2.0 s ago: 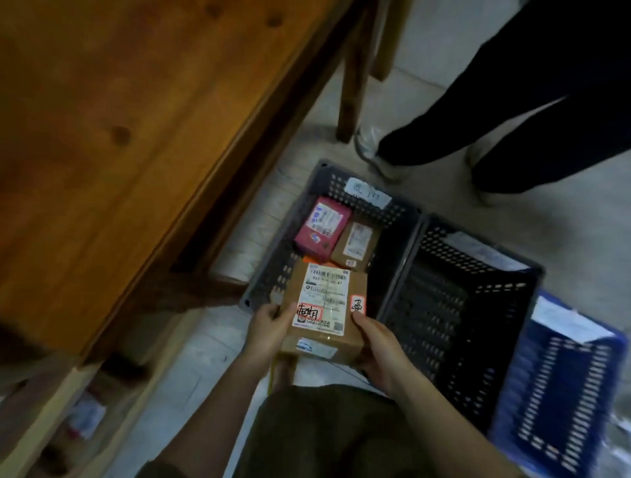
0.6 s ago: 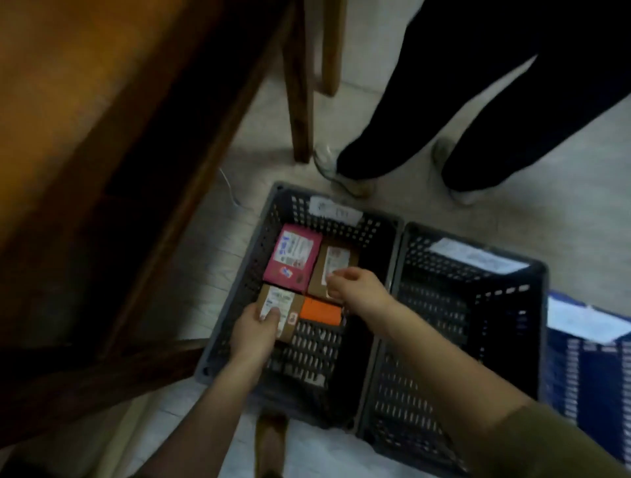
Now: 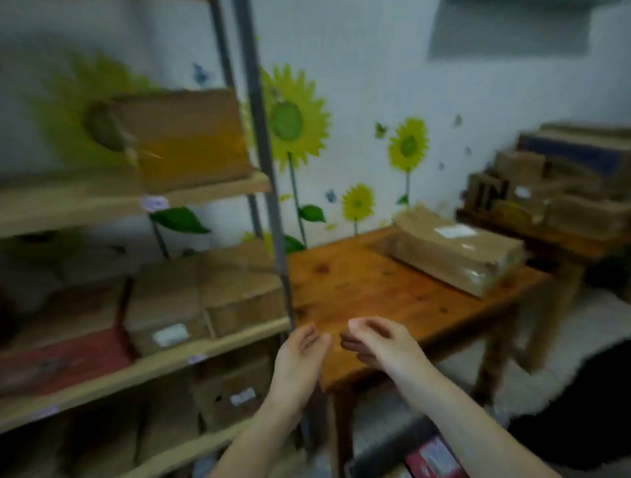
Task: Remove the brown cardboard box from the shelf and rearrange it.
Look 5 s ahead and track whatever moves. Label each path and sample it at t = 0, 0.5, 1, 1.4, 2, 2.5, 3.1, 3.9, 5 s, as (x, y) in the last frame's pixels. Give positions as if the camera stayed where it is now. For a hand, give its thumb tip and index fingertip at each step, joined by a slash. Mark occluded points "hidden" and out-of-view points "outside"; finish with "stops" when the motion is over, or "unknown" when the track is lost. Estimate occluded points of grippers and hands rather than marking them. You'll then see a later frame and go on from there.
cardboard box with yellow tape: (182, 140) (182, 140) (190, 142) (173, 117) (190, 125) (207, 117) (208, 137) (225, 143) (225, 143)
left hand: (329, 333)/(315, 322) (106, 170)/(97, 165) (123, 159)/(135, 159) (79, 94)/(82, 73) (125, 144)/(134, 162) (102, 104)/(104, 106) (126, 94)/(125, 93) (198, 293)/(200, 291) (180, 274)/(186, 290)
right hand: (347, 322)/(343, 328) (123, 130)/(136, 93) (115, 101)/(139, 105) (205, 38)/(199, 41) (259, 86)/(245, 96) (268, 133)/(256, 130) (226, 123)/(229, 126) (281, 273)/(284, 275) (266, 259)/(275, 271)

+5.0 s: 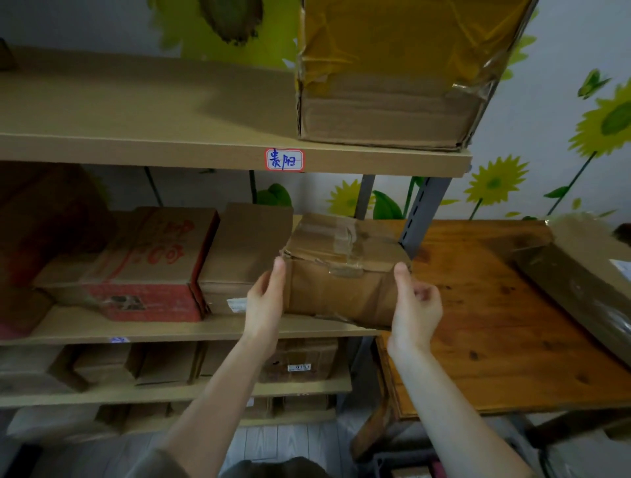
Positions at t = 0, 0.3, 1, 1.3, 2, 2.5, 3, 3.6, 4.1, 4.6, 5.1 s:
brown cardboard box with clear tape: (345, 271) (349, 270) (363, 262) (358, 268) (341, 265) (343, 282) (342, 269) stops
plain brown cardboard box with stickers: (245, 256) (245, 256) (245, 256) (245, 256) (245, 256) (245, 256) (245, 256) (245, 256) (231, 248) (223, 235) (240, 241)
left hand: (283, 255)/(280, 263) (274, 253)/(277, 256) (352, 302)/(343, 262) (315, 305)/(316, 292) (303, 307)/(292, 308) (308, 303)/(302, 304) (312, 289)/(304, 304) (213, 285)/(211, 276) (189, 265)/(193, 252) (181, 235)/(199, 241) (217, 243)/(231, 247)
right hand: (399, 266)/(408, 290) (419, 273)/(420, 302) (406, 295)/(387, 299) (406, 269)/(404, 269) (395, 291)/(383, 285) (404, 322)/(392, 325) (380, 291)/(381, 299) (247, 293)/(248, 252) (241, 280)/(250, 243) (240, 264)/(266, 234) (264, 269)/(277, 258)

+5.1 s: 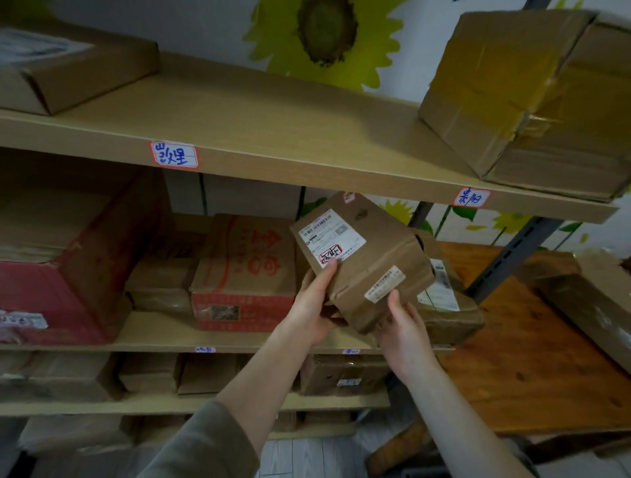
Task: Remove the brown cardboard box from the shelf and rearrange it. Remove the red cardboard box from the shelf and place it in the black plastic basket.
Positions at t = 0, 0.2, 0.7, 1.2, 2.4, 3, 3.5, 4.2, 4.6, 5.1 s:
plain brown cardboard box with stickers: (362, 261) (371, 262) (391, 297) outside outside outside stops
red and brown printed cardboard box: (245, 273) (245, 273) (245, 273) (245, 273) (245, 273) (245, 273) (245, 273) (251, 273) (293, 279) (291, 281)
left hand: (341, 261)/(334, 264) (345, 268)/(330, 254) (362, 331)/(341, 289) outside outside outside outside (201, 278)/(206, 282) (280, 308)/(286, 283) (271, 310)/(222, 274)
right hand: (390, 290)/(384, 278) (438, 281)/(395, 285) (460, 343)/(447, 328) outside outside outside outside (284, 272)/(290, 277) (319, 315)/(313, 311) (335, 306)/(311, 299)

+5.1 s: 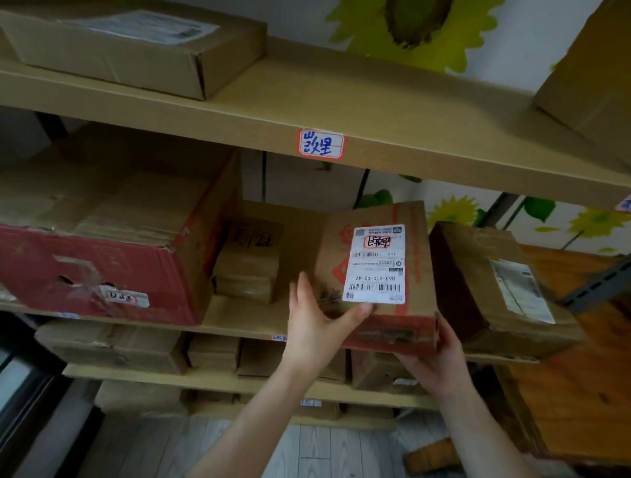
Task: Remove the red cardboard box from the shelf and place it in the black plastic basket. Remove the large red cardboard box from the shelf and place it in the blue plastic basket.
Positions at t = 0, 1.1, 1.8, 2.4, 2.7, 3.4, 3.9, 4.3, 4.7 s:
red and brown printed cardboard box: (378, 278) outside outside outside outside outside outside outside hidden
left hand: (372, 309)/(311, 267) outside outside outside outside outside outside outside (438, 453)/(453, 470)
right hand: (428, 308)/(399, 299) outside outside outside outside outside outside outside (535, 470)/(530, 475)

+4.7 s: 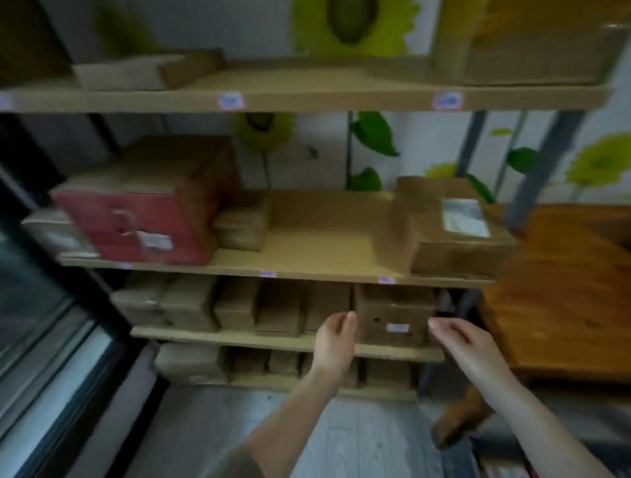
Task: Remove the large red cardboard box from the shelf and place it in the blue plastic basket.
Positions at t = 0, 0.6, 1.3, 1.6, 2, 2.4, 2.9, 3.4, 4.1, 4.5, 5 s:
small narrow brown cardboard box: (243, 221) (243, 221) (258, 203) (256, 195) (247, 203) (239, 195) outside stops
large red cardboard box: (148, 202) (148, 202) (148, 202) (148, 202) (148, 202) (148, 202) (152, 201) (148, 204) (141, 204) (132, 207) (162, 215)
left hand: (354, 314)/(364, 323) (223, 230)/(211, 228) (250, 208)/(246, 206) (257, 211)/(265, 204) (253, 225)/(256, 212) (257, 217)/(258, 211) (65, 193)/(63, 194) (63, 174)/(41, 136) (38, 182)/(48, 172) (93, 212)/(82, 177) (40, 198)/(40, 192)
right hand: (429, 320)/(426, 326) (254, 219)/(273, 221) (287, 210)/(295, 208) (294, 207)/(296, 210) (294, 242)/(288, 234) (308, 230)/(306, 229) (167, 181)/(204, 179) (207, 233)/(213, 225) (139, 158)/(159, 174) (194, 216)/(178, 219) (218, 236)/(212, 238)

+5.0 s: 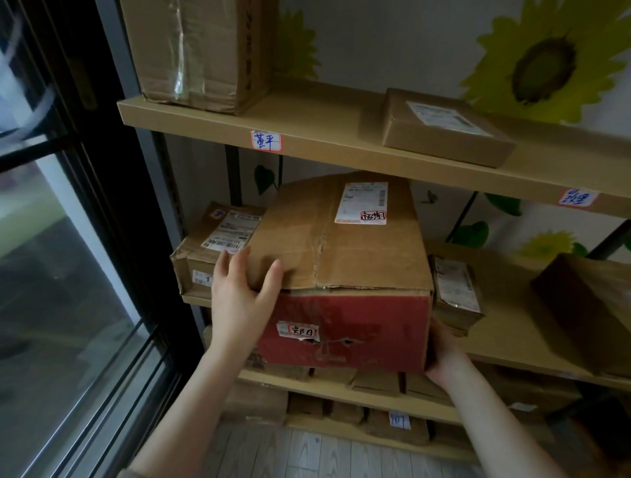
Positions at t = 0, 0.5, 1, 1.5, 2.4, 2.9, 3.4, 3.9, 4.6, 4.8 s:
large red cardboard box: (340, 271) (347, 283) (365, 457) outside hidden hidden hidden hidden outside outside
left hand: (278, 261)/(250, 243) (287, 251)/(270, 250) (229, 450)/(225, 450) outside unknown
right hand: (418, 311)/(400, 308) (432, 286)/(402, 294) (502, 422)/(457, 441) outside unknown

